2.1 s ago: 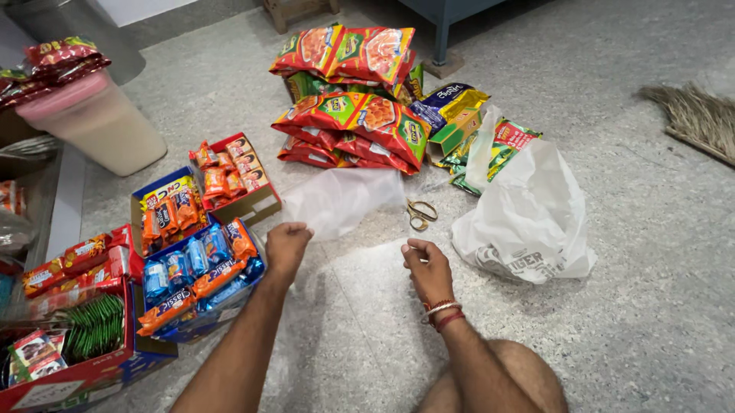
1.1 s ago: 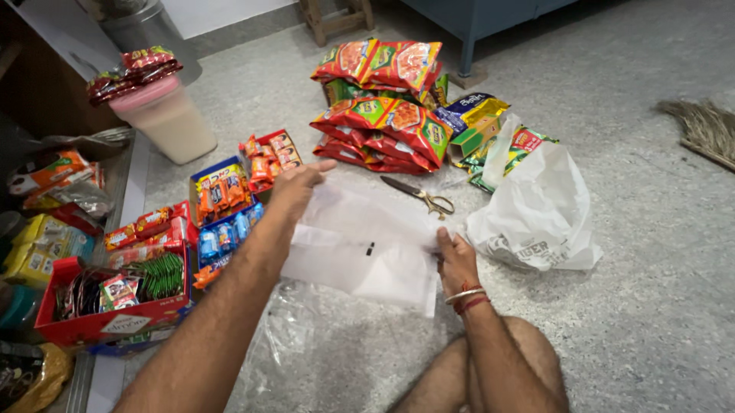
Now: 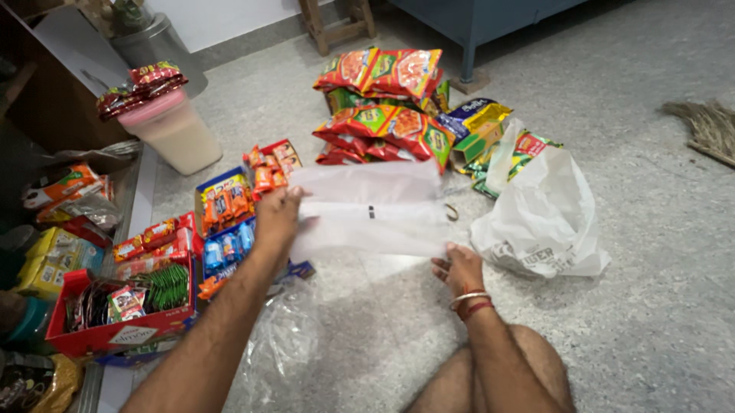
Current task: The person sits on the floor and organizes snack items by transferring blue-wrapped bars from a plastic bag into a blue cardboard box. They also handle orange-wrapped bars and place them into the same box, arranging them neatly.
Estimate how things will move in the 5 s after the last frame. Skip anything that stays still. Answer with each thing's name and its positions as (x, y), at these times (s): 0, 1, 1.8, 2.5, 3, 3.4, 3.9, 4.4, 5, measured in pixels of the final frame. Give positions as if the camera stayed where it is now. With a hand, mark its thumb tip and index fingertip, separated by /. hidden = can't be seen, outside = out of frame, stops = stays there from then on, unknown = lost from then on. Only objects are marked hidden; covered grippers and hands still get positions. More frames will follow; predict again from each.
frosted translucent plastic pouch: (367, 211) (345, 240) (323, 206) (321, 244) (305, 311) (300, 290) (271, 261) (218, 239) (400, 215)
left hand: (297, 192)/(310, 198) (276, 186)/(285, 187) (210, 198)/(217, 195) (229, 190)/(239, 197) (301, 200)/(311, 201) (280, 211)/(278, 205) (231, 176)/(224, 166) (145, 152)/(143, 153) (304, 223)/(297, 202)
right hand: (450, 245)/(445, 245) (407, 174)/(409, 163) (445, 215)/(436, 200) (408, 229)/(413, 207) (294, 240)/(302, 205) (318, 210)/(328, 205) (353, 249)/(362, 217) (427, 197)/(416, 198) (461, 248)/(457, 251)

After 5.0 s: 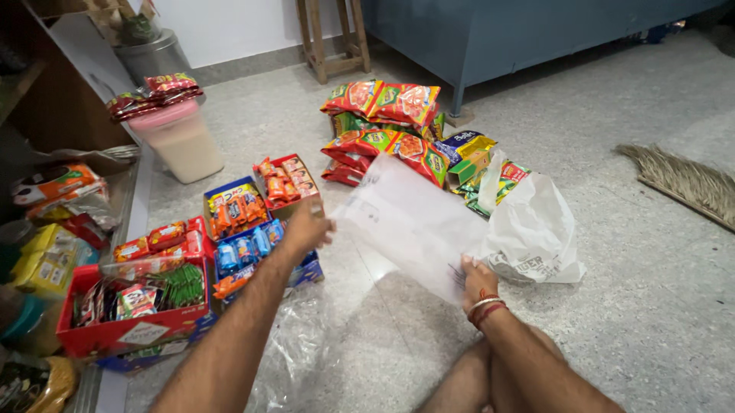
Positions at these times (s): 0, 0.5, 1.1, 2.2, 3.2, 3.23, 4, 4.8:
frosted translucent plastic pouch: (411, 225) (417, 259) (421, 249) (415, 308) stops
white carry bag with tiger print: (531, 232) (531, 232) (529, 218) (390, 200) (319, 283) (321, 282) (323, 245) (319, 234)
left hand: (329, 224)/(323, 205) (366, 260)/(362, 249) (398, 272)/(393, 258) (352, 256)/(367, 261) (304, 196)/(303, 192) (305, 194)/(305, 189) (276, 188)/(279, 155) (245, 197)/(253, 162)
right hand: (466, 256)/(461, 260) (451, 282)/(475, 282) (528, 218)/(536, 215) (434, 123)/(416, 125) (442, 226)/(432, 223) (438, 229)/(429, 223) (431, 217)/(425, 208) (421, 227)/(424, 214)

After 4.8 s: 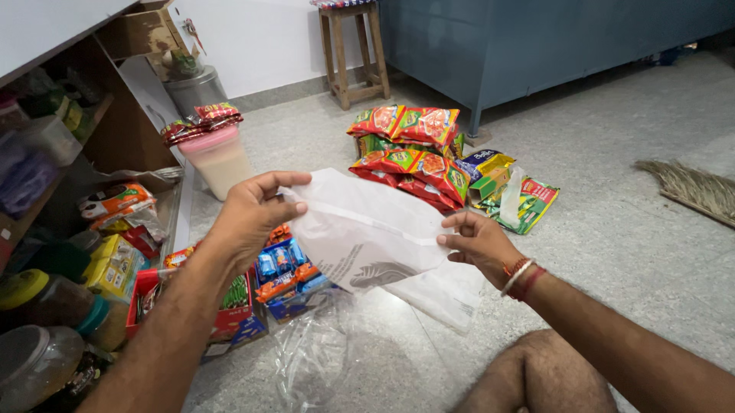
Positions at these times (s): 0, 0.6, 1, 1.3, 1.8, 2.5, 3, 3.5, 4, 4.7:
white carry bag with tiger print: (367, 235) (366, 232) (367, 269) (379, 282) (372, 286) (370, 279) (397, 262) (390, 251) (401, 242) (392, 233)
left hand: (304, 209)/(309, 182) (282, 226)/(287, 218) (288, 203)/(290, 197) (329, 190)/(330, 183) (387, 198)/(372, 186) (331, 189)/(322, 180) (309, 205)/(302, 197) (364, 191)/(358, 182) (310, 203)/(326, 227) (313, 197)/(309, 196)
right hand: (443, 239)/(445, 228) (442, 255)/(447, 229) (462, 266)/(457, 257) (473, 271)/(468, 278) (378, 266)/(407, 227) (454, 264)/(451, 253) (463, 198)/(473, 198) (383, 188)/(389, 182) (419, 164)/(421, 170) (449, 166)/(447, 171)

